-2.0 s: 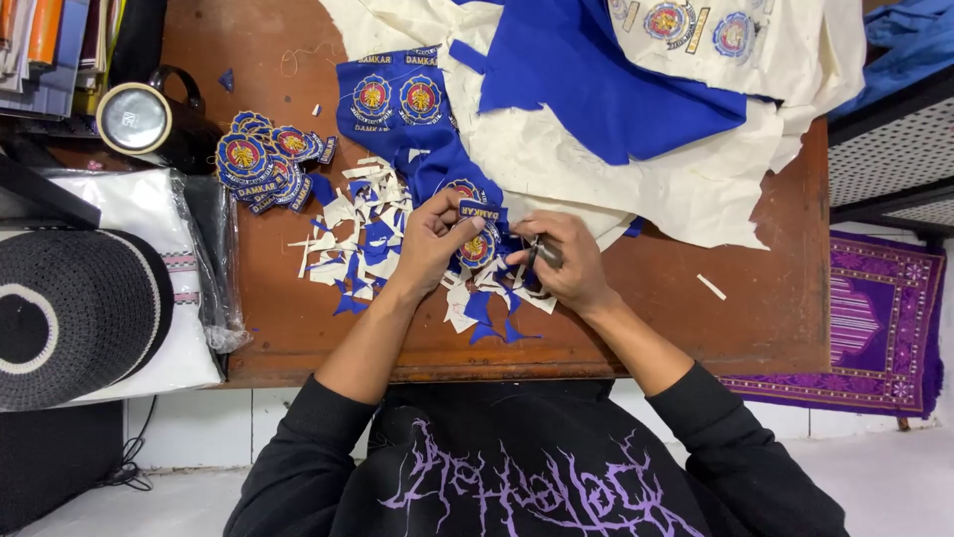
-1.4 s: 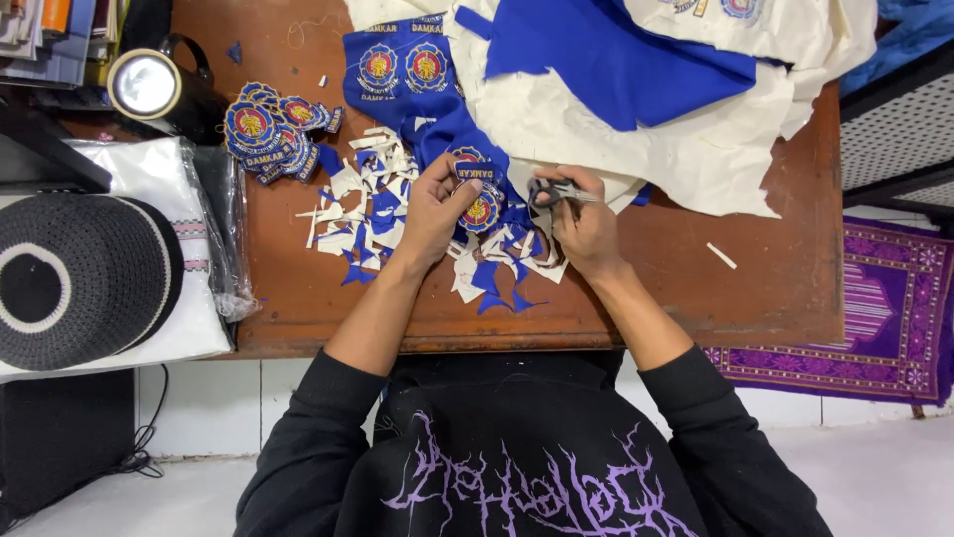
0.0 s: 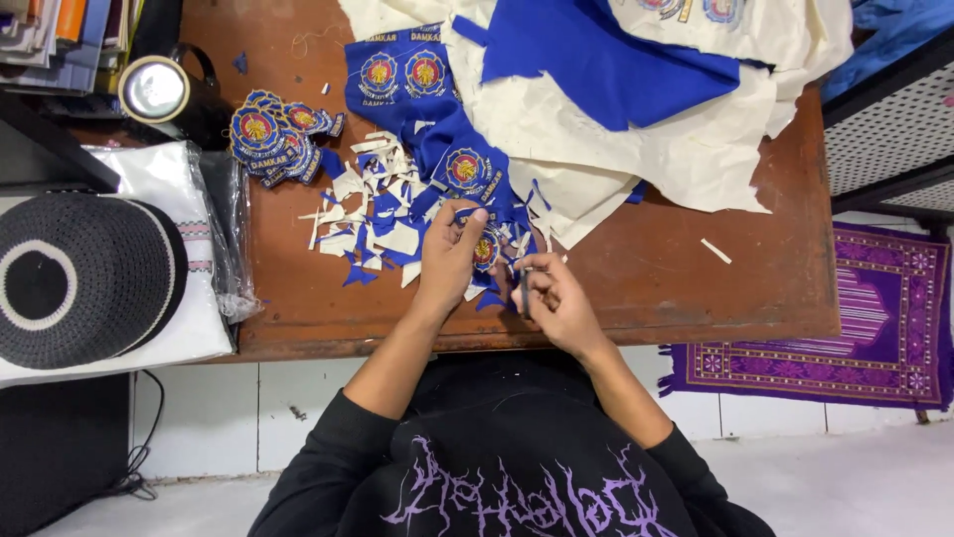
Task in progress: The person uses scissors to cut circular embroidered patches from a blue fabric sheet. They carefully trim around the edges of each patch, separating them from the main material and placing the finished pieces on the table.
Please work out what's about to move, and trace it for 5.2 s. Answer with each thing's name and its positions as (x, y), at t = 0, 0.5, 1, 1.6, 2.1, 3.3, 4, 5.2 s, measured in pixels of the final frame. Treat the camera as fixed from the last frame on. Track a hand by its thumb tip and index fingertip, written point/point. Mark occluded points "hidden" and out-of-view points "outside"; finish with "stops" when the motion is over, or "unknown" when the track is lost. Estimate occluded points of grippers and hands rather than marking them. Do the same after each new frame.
black-handled scissors: (525, 280) (521, 248) (516, 241) (513, 235) (527, 235) stops
blue embroidered patch: (483, 245) (492, 222) (490, 222) (494, 220) (499, 220) stops
left hand: (471, 216)/(473, 216) (495, 187)/(493, 195) (491, 191)/(492, 199) (491, 192)/(491, 200) (496, 190)/(499, 197) (499, 194)/(500, 201) stops
right hand: (523, 291)/(520, 263) (525, 260)/(518, 235) (510, 263)/(517, 241) (510, 255)/(513, 233) (531, 234)/(515, 232) (529, 234)/(510, 232) (531, 239)/(510, 229) (528, 243)/(513, 231)

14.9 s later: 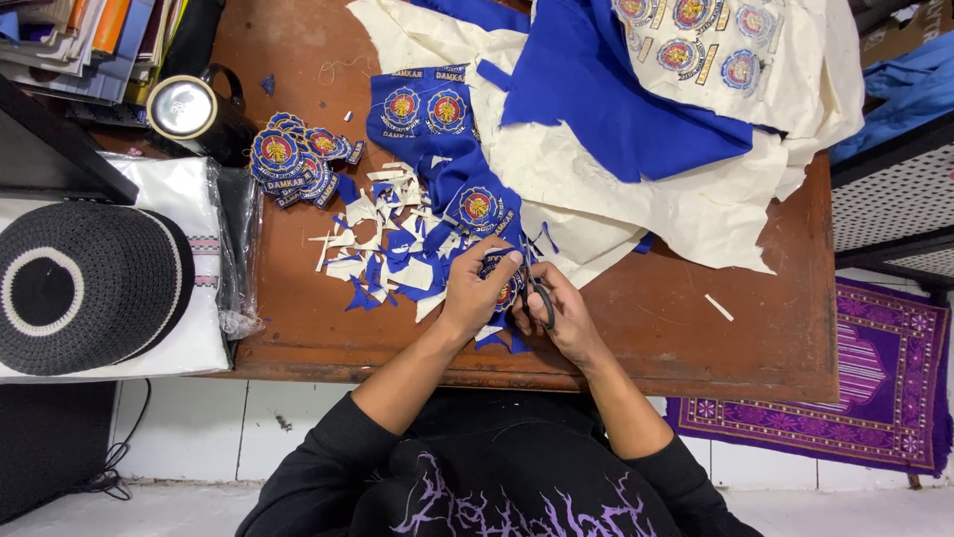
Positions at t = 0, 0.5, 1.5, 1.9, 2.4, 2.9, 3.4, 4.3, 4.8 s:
black-handled scissors: (534, 291) (533, 293) (561, 280) (569, 278) (580, 273) (584, 272) (584, 269) (587, 290) (600, 292)
blue embroidered patch: (505, 280) (503, 281) (516, 283) (518, 292) (526, 279) (528, 276) (531, 273) (539, 286) (518, 291)
left hand: (518, 252)/(519, 260) (514, 250)/(517, 258) (517, 272)/(511, 256) (534, 283)/(538, 269) (531, 274)/(517, 250) (540, 283)/(515, 242) (522, 261)/(511, 278) (545, 290)/(544, 255) (537, 283)/(526, 283)
right hand: (530, 291)/(515, 278) (526, 297)/(515, 284) (553, 275)/(559, 261) (542, 281)/(575, 263) (547, 276)/(576, 259) (548, 273)/(575, 259) (550, 272)/(575, 257) (552, 291)/(583, 275) (571, 291)/(590, 277)

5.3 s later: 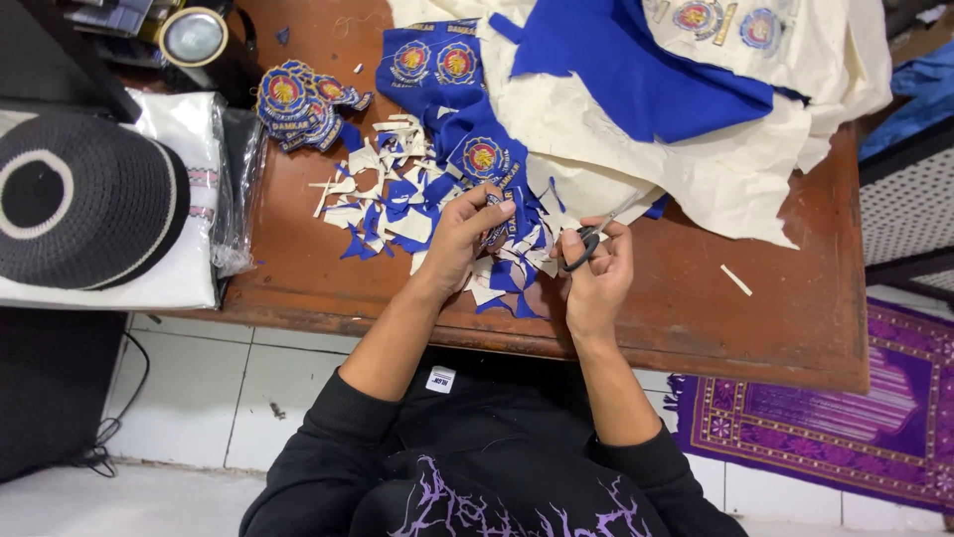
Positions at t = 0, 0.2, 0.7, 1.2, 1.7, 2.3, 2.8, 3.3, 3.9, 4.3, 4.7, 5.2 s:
black-handled scissors: (592, 239) (594, 237) (575, 237) (560, 244) (547, 245) (557, 181) (548, 197) (582, 180) (558, 195) (542, 200) (535, 201) (522, 217)
blue embroidered patch: (498, 221) (487, 212) (490, 213) (512, 178) (487, 167) (483, 157) (493, 171) (487, 160) (490, 163) (487, 159) (479, 157) (477, 154)
left hand: (515, 204)/(507, 215) (499, 196)/(499, 211) (493, 208)/(493, 203) (534, 184)/(526, 169) (505, 163)/(496, 157) (503, 152)/(496, 146) (518, 171)/(516, 173) (506, 152)/(507, 162) (511, 157)/(508, 165) (511, 163)/(502, 165) (503, 153)/(496, 163) (508, 154)/(499, 168)
right hand: (568, 228)/(585, 221) (572, 228)/(589, 220) (557, 238)/(566, 225) (542, 250)/(548, 230) (528, 251)/(537, 230) (542, 190)/(537, 177) (532, 209)/(532, 191) (552, 194)/(567, 170) (540, 208)/(541, 177) (528, 220)/(529, 184) (525, 220)/(527, 186) (529, 234)/(522, 200)

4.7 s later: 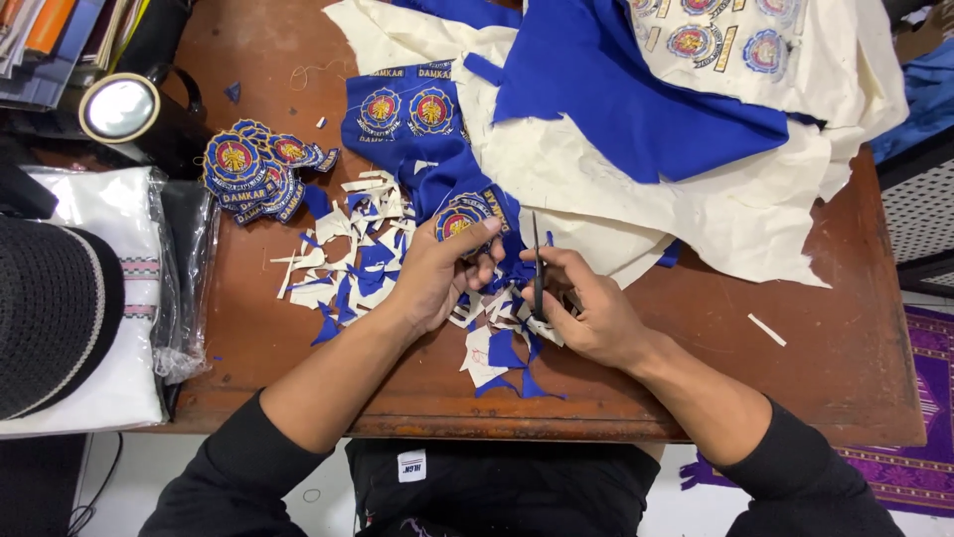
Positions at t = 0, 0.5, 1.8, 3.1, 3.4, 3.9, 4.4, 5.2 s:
black-handled scissors: (538, 272) (525, 292) (528, 296) (536, 292) stops
blue embroidered patch: (468, 225) (466, 223) (464, 234) (468, 242) (467, 240) (475, 248) stops
left hand: (497, 220)/(489, 229) (503, 222)/(494, 236) (502, 235)/(489, 253) (508, 243)/(495, 262) (506, 240)/(493, 259) (514, 247)/(499, 268) stops
right hand: (528, 295)/(528, 254) (535, 311)/(524, 272) (522, 318)/(515, 289) (541, 307)/(511, 304) stops

